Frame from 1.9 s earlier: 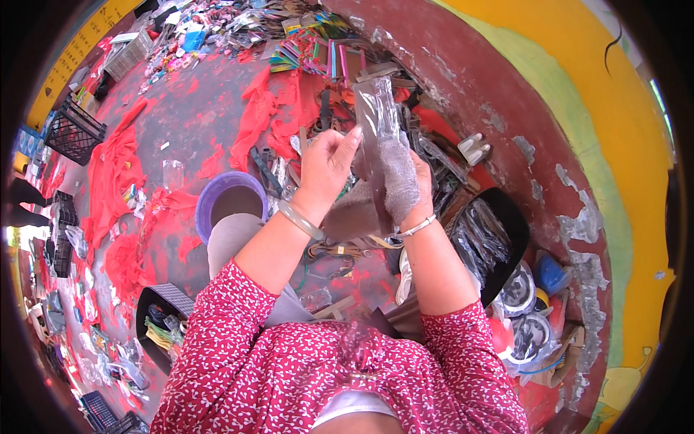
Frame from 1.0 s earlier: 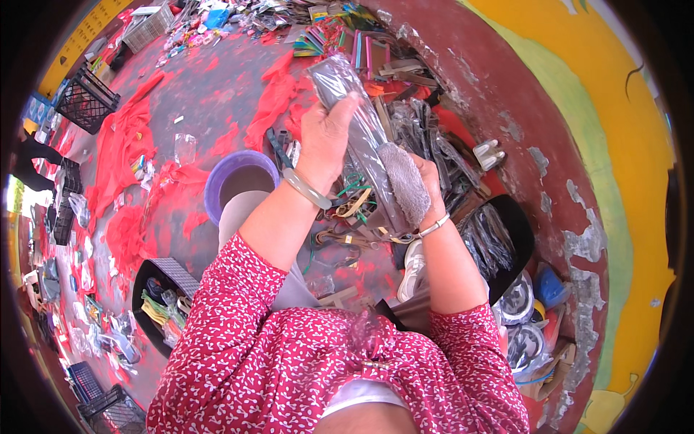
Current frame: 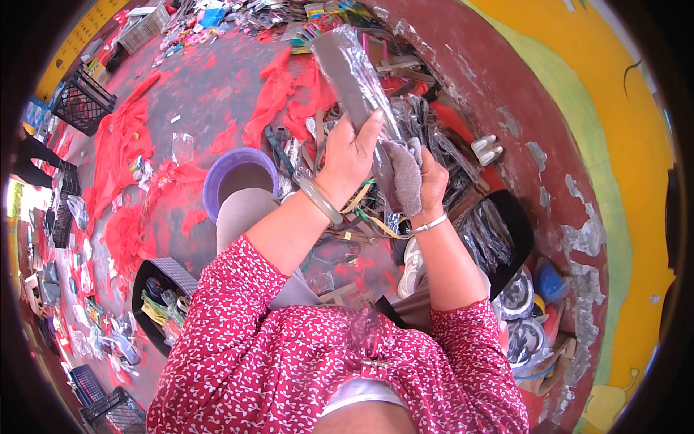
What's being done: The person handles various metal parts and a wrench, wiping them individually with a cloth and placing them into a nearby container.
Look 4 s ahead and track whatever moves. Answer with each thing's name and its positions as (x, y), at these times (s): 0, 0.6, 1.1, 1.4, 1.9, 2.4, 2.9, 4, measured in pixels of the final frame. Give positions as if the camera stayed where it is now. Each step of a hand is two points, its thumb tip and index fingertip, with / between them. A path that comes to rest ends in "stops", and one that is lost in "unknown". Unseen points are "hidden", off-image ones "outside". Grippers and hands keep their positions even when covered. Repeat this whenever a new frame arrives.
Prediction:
brown belt in clear plastic sleeve: (365, 109) (303, 105) (308, 102) (328, 93) (335, 104) (298, 101) (340, 126) (345, 126)
grey cloth: (404, 177) (431, 186) (396, 172) (383, 181) (386, 165) (405, 162) (375, 183) (359, 169)
left hand: (375, 114)/(378, 111) (272, 76)/(291, 77) (288, 76)/(304, 77) (329, 83)/(332, 90) (333, 90)/(345, 99) (269, 77)/(283, 80) (328, 98)/(340, 107) (330, 113)/(347, 119)
right hand: (394, 157)/(396, 148) (458, 140)/(436, 139) (429, 141)/(401, 139) (402, 181)/(381, 149) (386, 160)/(382, 150) (430, 146)/(409, 135) (377, 183)/(378, 162) (368, 178)/(372, 141)

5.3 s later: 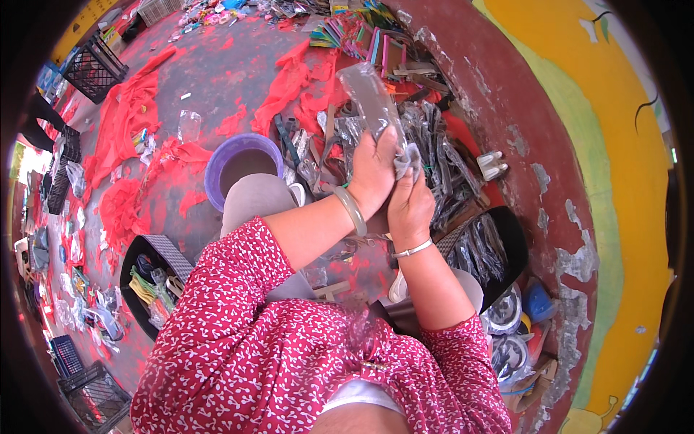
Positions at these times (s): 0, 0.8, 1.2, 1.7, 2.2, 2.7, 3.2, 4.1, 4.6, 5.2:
brown belt in clear plastic sleeve: (380, 122) (350, 129) (351, 120) (365, 105) (309, 84) (389, 112) (417, 134) (422, 189) (422, 218) (411, 161)
grey cloth: (407, 165) (473, 160) (389, 165) (383, 198) (413, 208) (392, 160) (421, 164) (469, 159) (467, 167) (450, 162)
left hand: (389, 128)/(395, 140) (331, 103)/(345, 106) (335, 107)/(352, 105) (362, 102)/(376, 103) (293, 66)/(308, 66) (381, 118)/(408, 120) (411, 159)/(431, 151) (420, 200)/(428, 193) (431, 203)/(438, 218) (418, 179)/(420, 155)
right hand: (404, 168)/(414, 152) (488, 163)/(490, 146) (401, 185)/(409, 156) (411, 160)/(399, 159) (441, 163)/(430, 163) (399, 189)/(401, 154) (425, 171)/(434, 142) (479, 159)/(484, 140) (495, 158)/(483, 148) (462, 157)/(468, 135)

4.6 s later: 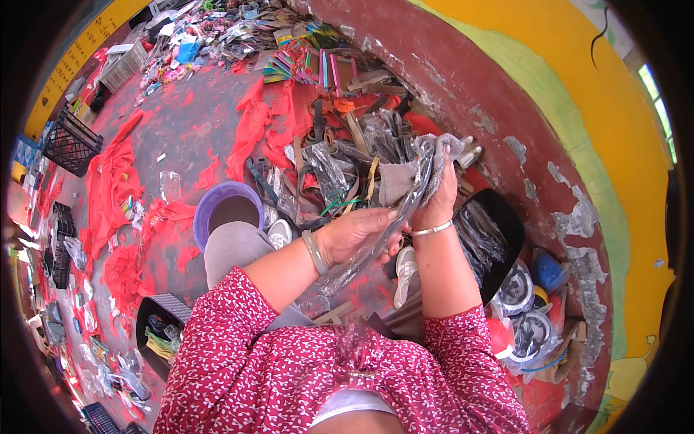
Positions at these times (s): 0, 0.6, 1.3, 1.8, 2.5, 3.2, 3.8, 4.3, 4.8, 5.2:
brown belt in clear plastic sleeve: (388, 228) (364, 176) (380, 211) (368, 206) (377, 217) (363, 192) (343, 155) (302, 147) (305, 146) (263, 147)
grey cloth: (423, 165) (401, 166) (425, 167) (451, 162) (460, 165) (378, 164) (350, 192) (337, 217) (343, 216) (369, 218)
left hand: (390, 211)/(404, 224) (375, 191)/(373, 168) (396, 209)/(402, 202) (376, 215)/(377, 212) (380, 202)/(385, 219) (367, 170)/(374, 163) (342, 153)/(346, 147) (296, 132)/(300, 125) (301, 137)/(304, 128) (228, 124)/(235, 116)
right hand: (449, 148)/(435, 141) (410, 158)/(414, 134) (436, 150)/(425, 146) (466, 153)/(442, 147) (471, 144)/(462, 139) (383, 145)/(383, 136) (352, 171)/(341, 176) (328, 213)/(323, 200) (338, 198)/(330, 197) (362, 219)/(361, 202)

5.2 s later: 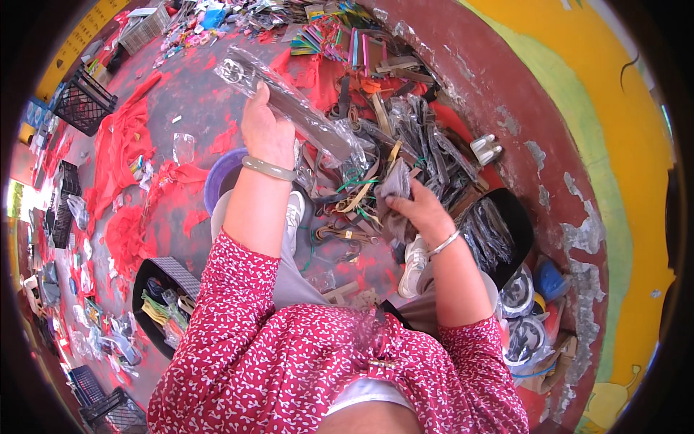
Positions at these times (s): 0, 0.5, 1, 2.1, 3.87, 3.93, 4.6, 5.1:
brown belt in clear plastic sleeve: (295, 112) (376, 148) (495, 161) (479, 229) hidden hidden hidden hidden
grey cloth: (394, 197) (376, 201) (387, 194) (384, 198) (360, 206) (376, 206) (406, 187) (414, 198)
left hand: (261, 84)/(270, 77) (369, 123)/(381, 123) (397, 155)/(404, 167) (389, 171)/(391, 181) (407, 219)/(411, 208) (419, 232)/(426, 218) (409, 199)/(415, 187) (309, 158)/(304, 163)
right hand: (388, 197)/(387, 180) (372, 167)/(364, 166) (499, 164)/(493, 159) (475, 229)/(472, 229) (364, 222)/(354, 231) (370, 203)/(354, 213) (424, 177)/(405, 173) (432, 163)/(402, 165)

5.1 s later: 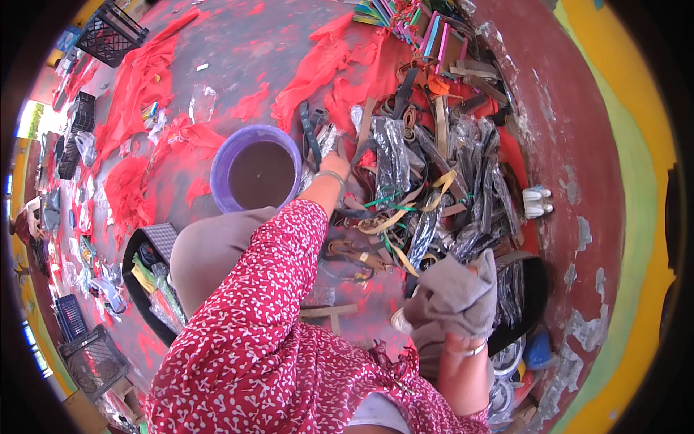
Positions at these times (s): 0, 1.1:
belt in shiny plastic sleeve: (325, 146) (362, 93)
left hand: (345, 155)/(337, 158) (338, 65)/(341, 56)
right hand: (493, 256)/(458, 251) (454, 276)/(449, 271)

